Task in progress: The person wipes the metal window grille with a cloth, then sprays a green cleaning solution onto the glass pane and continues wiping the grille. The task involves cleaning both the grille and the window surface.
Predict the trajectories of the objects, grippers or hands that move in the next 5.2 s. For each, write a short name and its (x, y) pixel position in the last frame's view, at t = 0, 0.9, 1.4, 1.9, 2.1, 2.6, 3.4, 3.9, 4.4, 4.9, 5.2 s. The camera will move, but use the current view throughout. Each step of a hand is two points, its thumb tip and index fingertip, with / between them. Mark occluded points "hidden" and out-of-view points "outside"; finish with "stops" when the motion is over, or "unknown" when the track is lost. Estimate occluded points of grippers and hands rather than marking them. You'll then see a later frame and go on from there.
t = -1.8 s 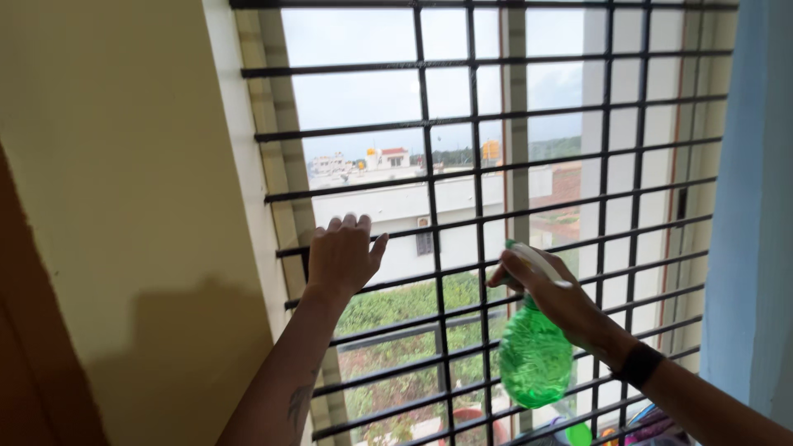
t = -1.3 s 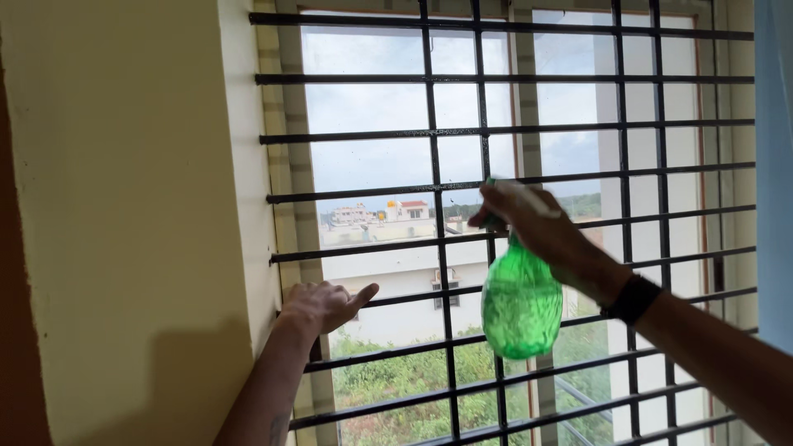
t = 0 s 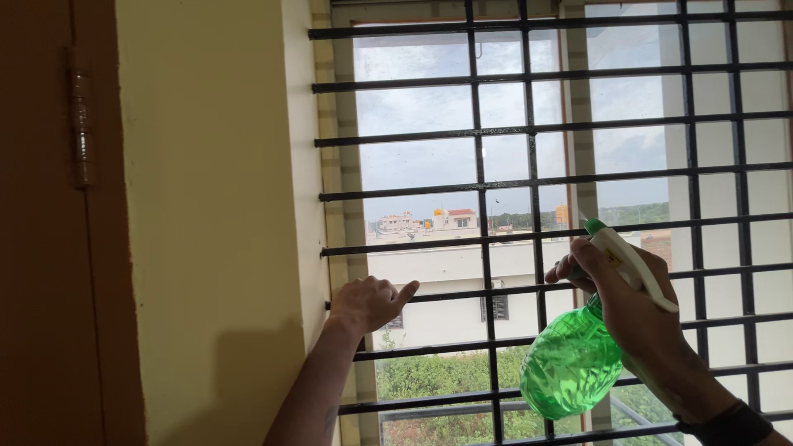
green spray bottle: (580, 343) (573, 261) (594, 277) (645, 286) (651, 282) (662, 265) (707, 237) (722, 166) (741, 179) (775, 169) (790, 175)
left hand: (413, 283)/(384, 320) (420, 282)/(399, 286) (421, 285)/(401, 237) (413, 283)/(396, 236) (412, 280)/(393, 234) (413, 282)/(399, 233) (412, 278)/(400, 237) (413, 278)/(399, 244) (415, 277)/(399, 246) (409, 280)/(392, 248) (408, 281)/(392, 249)
right hand: (580, 244)/(564, 265) (556, 175)/(546, 188) (579, 189)/(566, 206) (619, 203)/(609, 219) (631, 196)/(619, 213) (652, 179)/(639, 198) (688, 149)/(678, 177) (700, 84)/(692, 101) (725, 93)/(713, 110) (763, 85)/(758, 99) (780, 85)/(774, 117)

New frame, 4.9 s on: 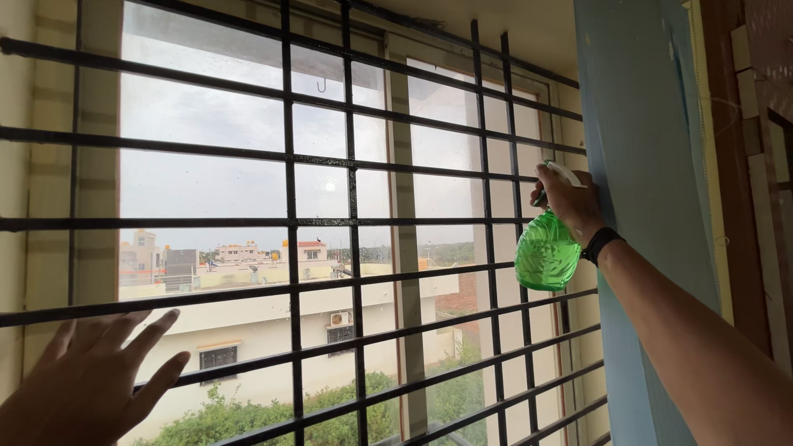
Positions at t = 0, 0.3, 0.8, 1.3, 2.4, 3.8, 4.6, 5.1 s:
green spray bottle: (548, 240) (555, 245) (576, 259) (575, 270) (571, 287) (561, 325) (571, 327) (563, 327)
left hand: (180, 364)/(161, 314) (179, 366)/(161, 315) (180, 351)/(161, 305) (180, 348)/(159, 311) (185, 344)/(169, 287) (229, 356)/(217, 301) (440, 293)/(439, 242) (441, 290)/(426, 240)
right hand: (540, 170)/(536, 180) (549, 172)/(545, 197) (554, 186)/(555, 215) (557, 200)/(556, 217) (550, 215)/(548, 236) (532, 249)/(534, 275) (543, 251)/(541, 275) (533, 250)/(532, 270)

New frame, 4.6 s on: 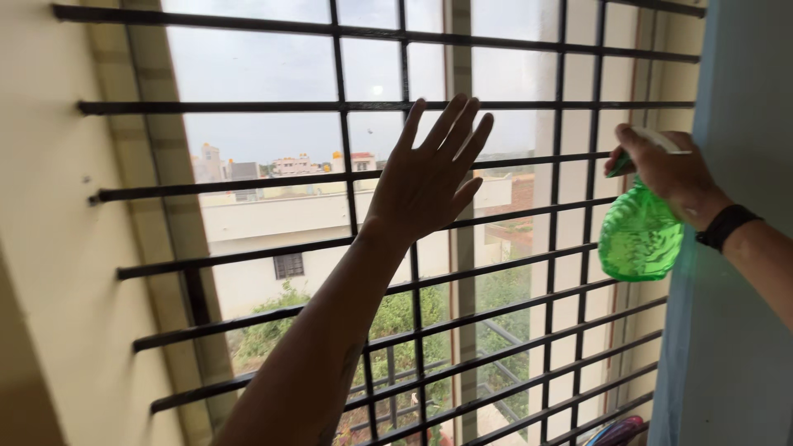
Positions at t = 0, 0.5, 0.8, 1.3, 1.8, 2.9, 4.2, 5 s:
green spray bottle: (641, 223) (631, 223) (626, 229) (575, 241) (575, 244) (582, 308) (578, 398) outside
left hand: (482, 180)/(486, 115) (484, 177)/(468, 115) (532, 196)/(498, 144) (630, 169)/(579, 149) (623, 185)/(567, 175) (626, 261)/(578, 230) (609, 345)/(566, 331) (613, 419)/(564, 382)
right hand: (622, 129)/(612, 160) (610, 126)/(601, 153) (606, 130)/(593, 161) (578, 136)/(572, 167) (577, 136)/(572, 165) (572, 208)/(578, 234) (558, 295)/(568, 324) (556, 360)/(572, 384)

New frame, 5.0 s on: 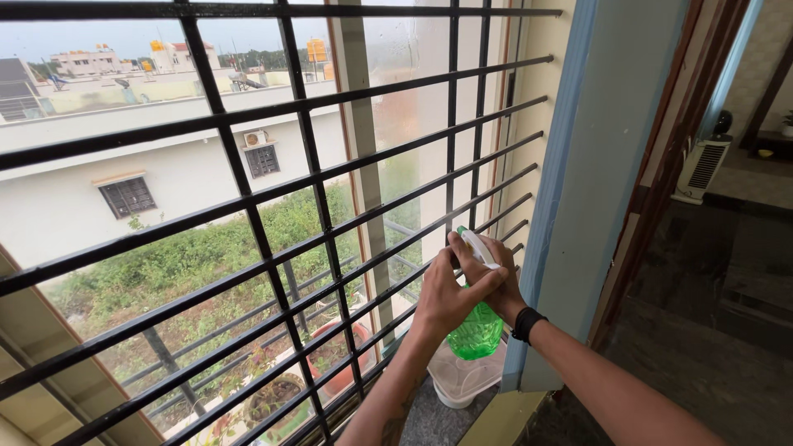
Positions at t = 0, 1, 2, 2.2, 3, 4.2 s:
green spray bottle: (475, 320) (479, 383) (515, 258) (525, 242) (525, 242) (519, 268)
left hand: (500, 276)/(461, 255) (503, 337)/(466, 318) (556, 216)/(507, 180) (564, 200)/(516, 169) (559, 200)/(504, 170) (547, 226)/(497, 205)
right hand: (454, 238)/(467, 256) (455, 300)/(467, 321) (519, 175)/(511, 185) (528, 159)/(519, 174) (515, 163)/(512, 183) (505, 212)/(507, 200)

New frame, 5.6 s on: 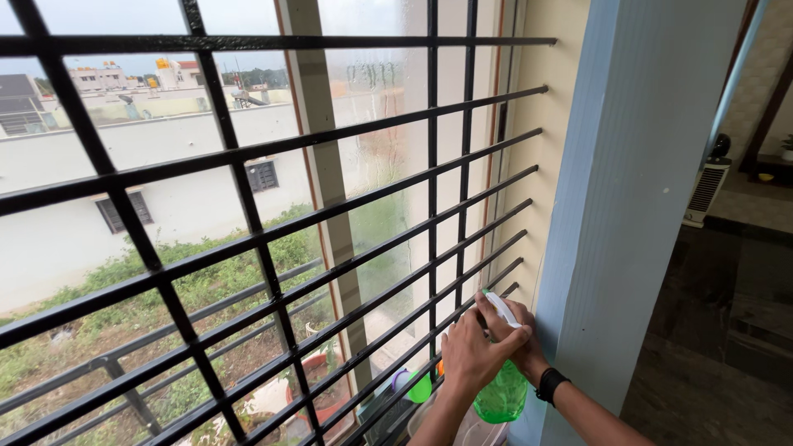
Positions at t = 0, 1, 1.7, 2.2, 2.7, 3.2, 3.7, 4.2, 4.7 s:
green spray bottle: (501, 384) (489, 410) (492, 184) (502, 114) (507, 103) (511, 65) (516, 5) outside outside
left hand: (529, 335)/(480, 318) (515, 364)/(464, 331) (545, 114)/(488, 93) outside/(506, 31) outside/(508, 26) outside outside outside outside
right hand: (483, 299)/(487, 320) (470, 331)/(480, 329) (489, 75)/(488, 83) outside outside outside outside outside outside

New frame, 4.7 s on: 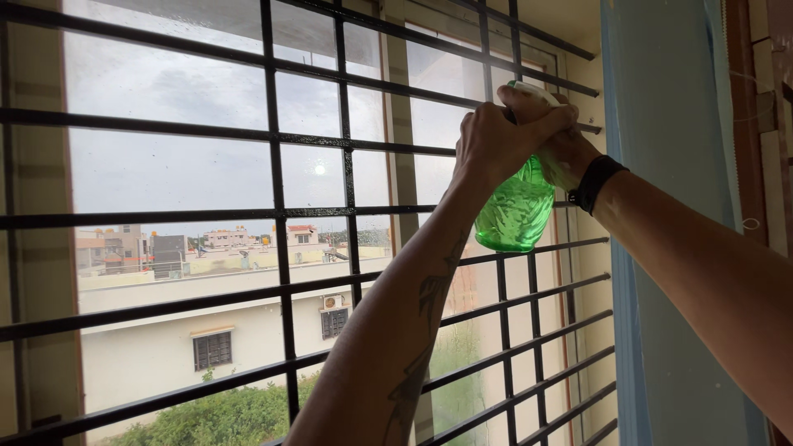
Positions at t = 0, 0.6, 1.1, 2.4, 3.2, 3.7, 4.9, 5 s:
green spray bottle: (515, 198) (513, 206) (476, 196) (404, 188) (318, 200) (269, 257) (243, 344) (241, 345)
left hand: (570, 119)/(514, 132) (569, 125)/(510, 137) (535, 101)/(471, 121) (465, 87)/(401, 100) (374, 79)/(312, 100) (321, 137)/(269, 161) (298, 224)/(234, 219) (291, 226)/(240, 225)
right hand: (500, 116)/(499, 114) (495, 116)/(500, 126) (461, 70)/(461, 105) (391, 46)/(384, 88) (284, 43)/(280, 75) (229, 95)/(251, 142) (198, 193)/(211, 219) (196, 198)/(208, 223)

